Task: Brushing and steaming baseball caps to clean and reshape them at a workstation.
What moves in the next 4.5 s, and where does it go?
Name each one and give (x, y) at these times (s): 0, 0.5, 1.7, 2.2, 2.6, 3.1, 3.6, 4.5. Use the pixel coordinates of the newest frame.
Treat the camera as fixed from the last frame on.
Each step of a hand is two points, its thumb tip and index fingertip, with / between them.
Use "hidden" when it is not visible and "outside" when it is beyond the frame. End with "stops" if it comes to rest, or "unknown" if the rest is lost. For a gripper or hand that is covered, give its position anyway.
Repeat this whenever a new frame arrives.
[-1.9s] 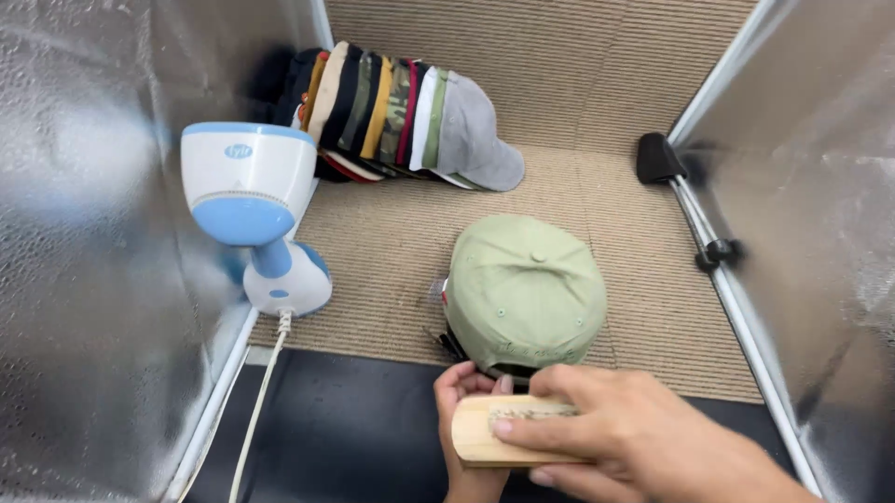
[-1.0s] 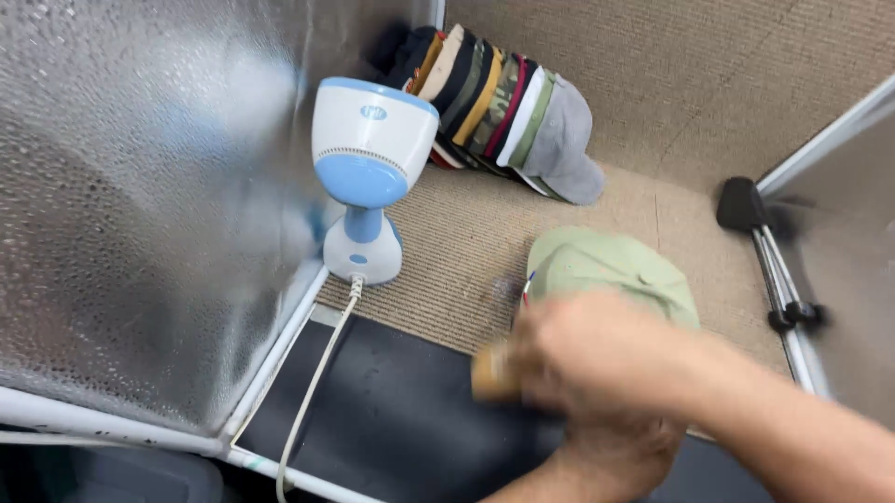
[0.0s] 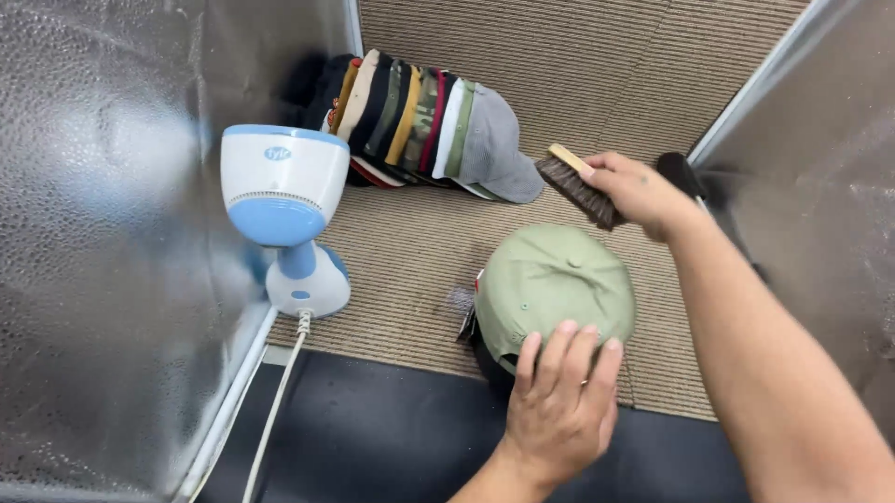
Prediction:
light green baseball cap: (555, 291) (549, 311) (545, 323) (525, 333) stops
wooden bristle brush: (580, 186) (642, 284) (585, 264) (617, 318) (602, 335) (621, 316) (588, 219) (574, 232)
black cylindrical hat mold: (491, 363) (514, 397) hidden hidden hidden hidden hidden hidden
left hand: (614, 381)/(616, 344) (496, 303)/(464, 263) (483, 264)/(457, 229) (490, 243)/(484, 223) (516, 248)/(505, 227) (500, 244)/(483, 216) (500, 245)/(465, 204) (492, 240)/(449, 208)
right hand: (582, 171)/(574, 174) (667, 276)/(649, 263) (570, 250)/(562, 252) (638, 315)/(631, 298) (604, 329)/(607, 314) (627, 319)/(629, 292) (594, 226)/(590, 209) (572, 216)/(555, 214)

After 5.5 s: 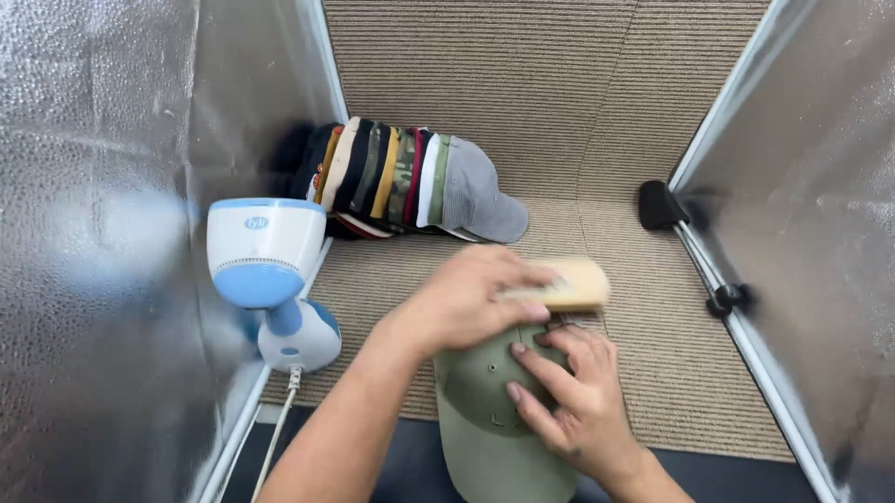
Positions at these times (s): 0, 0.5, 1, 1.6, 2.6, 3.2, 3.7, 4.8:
light green baseball cap: (496, 388) (501, 386) (500, 400) (506, 387) (512, 394) (505, 407) outside outside
wooden bristle brush: (551, 286) (548, 258) (513, 275) (415, 348) (578, 294) (412, 324) (435, 438) (471, 464)
left hand: (545, 311)/(557, 281) (548, 272)/(555, 251) (516, 302)/(509, 287) (405, 365)/(396, 332) (577, 313)/(579, 285) (401, 332)/(394, 315) (441, 475)/(405, 425) outside/(450, 478)
right hand: (515, 387)/(518, 351) (511, 383)/(515, 347) (511, 383)/(518, 350) (534, 295)/(533, 280) (569, 284)/(555, 269) (572, 314)/(541, 307) (626, 406)/(613, 358) (549, 369)/(533, 346)

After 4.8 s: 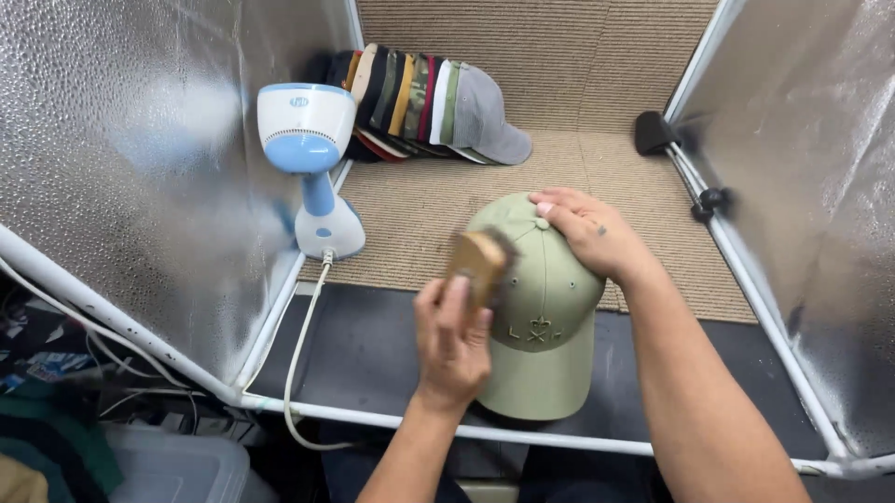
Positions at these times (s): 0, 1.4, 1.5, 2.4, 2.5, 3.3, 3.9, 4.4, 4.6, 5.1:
light green baseball cap: (538, 303) (528, 303) (529, 305) (543, 352) (543, 352) (529, 305) (529, 308) stops
wooden bristle brush: (478, 271) (456, 241) (449, 235) (508, 295) (516, 309) (570, 193) (570, 194) (617, 268) (613, 210) (632, 273)
left hand: (484, 312)/(462, 275) (445, 242)/(440, 242) (444, 234)/(434, 234) (523, 314)/(505, 269) (527, 337)/(507, 285) (483, 358)/(481, 344) stops
right hand: (542, 205)/(530, 200) (560, 196)/(546, 191) (559, 195)/(547, 191) (517, 333)/(501, 261) (533, 331)/(510, 283) (550, 176)/(572, 185) (565, 178)/(581, 204) (588, 235)/(608, 264) (647, 198)/(618, 214) (645, 294)/(658, 259)

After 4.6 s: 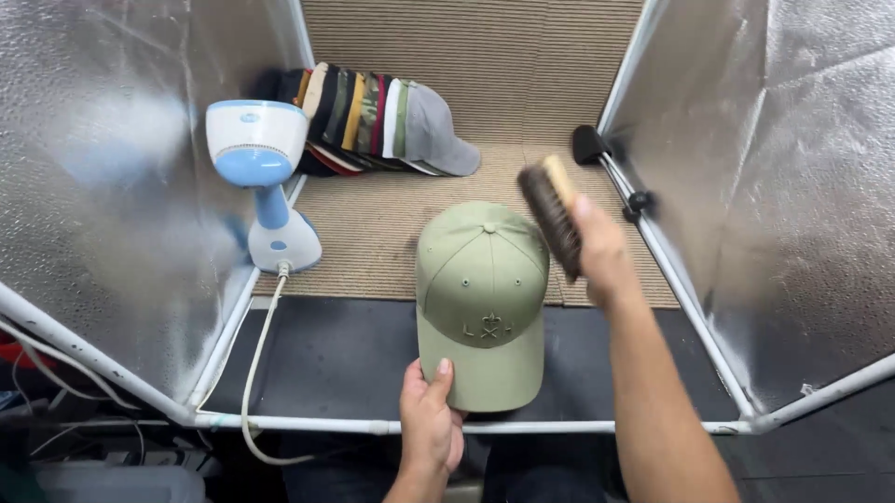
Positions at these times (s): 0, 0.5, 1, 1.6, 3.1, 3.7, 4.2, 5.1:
light green baseball cap: (481, 305) (483, 308) (485, 300) (482, 309) (479, 304) (498, 309) stops
wooden bristle brush: (554, 214) (574, 270) (471, 360) (542, 362) (542, 355) (558, 314) (620, 274) (628, 259)
left hand: (445, 360)/(443, 349) (447, 362)/(445, 352) (437, 367)/(443, 356) (428, 368)/(437, 359) (417, 379)/(431, 365) (450, 375)/(452, 363) (447, 376)/(451, 369) (458, 226)/(426, 239)
right hand: (581, 201)/(559, 217) (585, 287)/(595, 255) (489, 398)/(488, 359) (560, 394)/(557, 358) (557, 392)/(551, 353) (559, 353)/(578, 315) (638, 276)/(629, 284) (523, 228)/(528, 234)

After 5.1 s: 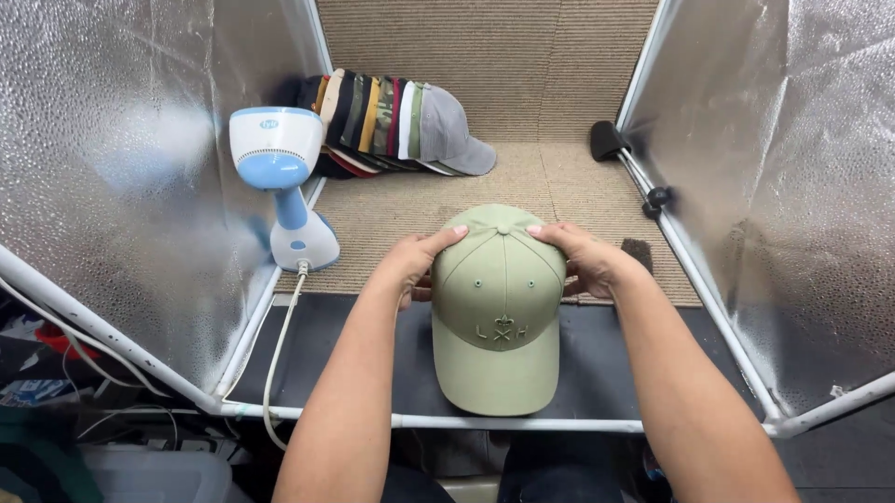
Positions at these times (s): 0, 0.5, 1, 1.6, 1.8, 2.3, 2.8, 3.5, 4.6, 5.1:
light green baseball cap: (498, 307) (498, 307) (496, 303) (499, 296) (496, 295) (502, 256) (494, 230) (503, 277) (497, 384) (495, 372)
left hand: (465, 227)/(436, 240) (469, 214)/(449, 230) (471, 217)/(451, 194) (450, 241)/(422, 245) (450, 236)/(416, 241) (460, 202)/(421, 207) (462, 181)/(435, 186) (439, 218)/(436, 225) (514, 298)/(511, 284) (438, 257)/(430, 250)
right hand: (530, 227)/(538, 233) (523, 215)/(526, 227) (510, 221)/(513, 209) (533, 247)/(558, 228) (529, 248)/(559, 228) (533, 205)/(551, 187) (524, 190)/(535, 183) (562, 201)/(555, 203) (545, 326)/(510, 326) (578, 340)/(514, 322)

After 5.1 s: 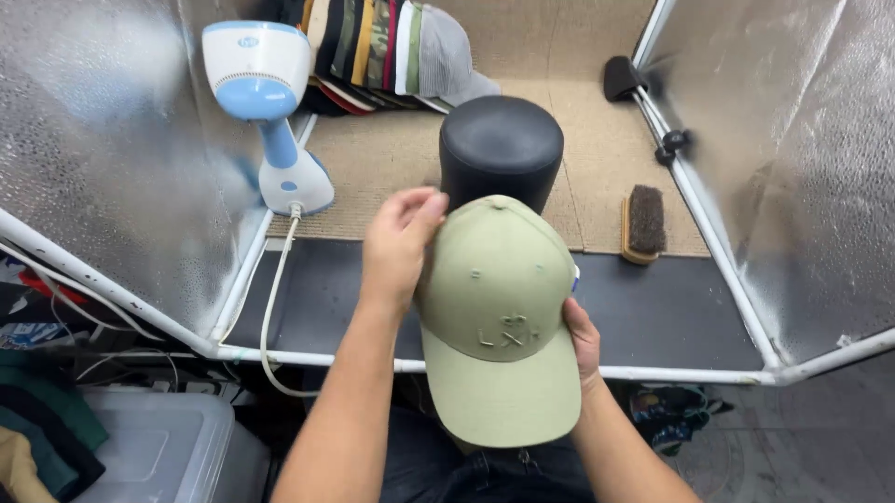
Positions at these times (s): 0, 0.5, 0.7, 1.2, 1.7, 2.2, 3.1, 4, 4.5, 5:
light green baseball cap: (499, 319) (496, 327) (494, 333) (483, 341) (173, 450) outside outside hidden hidden hidden
grey baseball cap: (449, 60) (449, 60) (449, 60) (449, 60) (449, 60) (449, 60) (449, 60) (449, 60) (440, 47) (457, 17)
left hand: (442, 198)/(433, 191) (414, 298)/(423, 287) (405, 300)/(413, 292) (368, 345)/(374, 316) outside outside outside (425, 185)/(419, 174) (420, 75)/(393, 92) (439, 66)/(435, 70)
right hand: (586, 287)/(520, 269) (572, 295)/(525, 281) (566, 306)/(536, 290) (561, 305)/(533, 285) (228, 435)/(186, 416) outside outside (479, 89)/(461, 77) (480, 56)/(460, 46) (473, 64)/(444, 36)

